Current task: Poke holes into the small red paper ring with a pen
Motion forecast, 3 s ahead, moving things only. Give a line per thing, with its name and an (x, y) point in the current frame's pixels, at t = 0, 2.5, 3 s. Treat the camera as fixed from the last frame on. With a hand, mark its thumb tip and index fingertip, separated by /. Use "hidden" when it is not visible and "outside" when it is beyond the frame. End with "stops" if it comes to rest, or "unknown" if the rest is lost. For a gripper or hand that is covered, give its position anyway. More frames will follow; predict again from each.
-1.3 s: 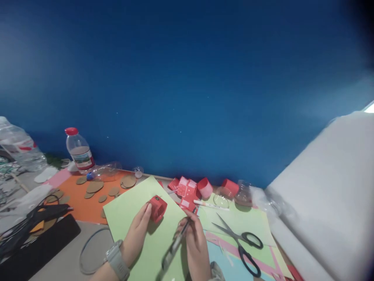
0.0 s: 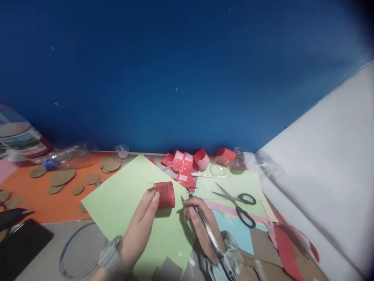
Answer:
small red paper ring: (165, 195) hidden (174, 203)
black and clear pen: (210, 234) (216, 223) (219, 202)
right hand: (190, 209)/(184, 208) (215, 237)/(192, 227) (193, 188)/(194, 202)

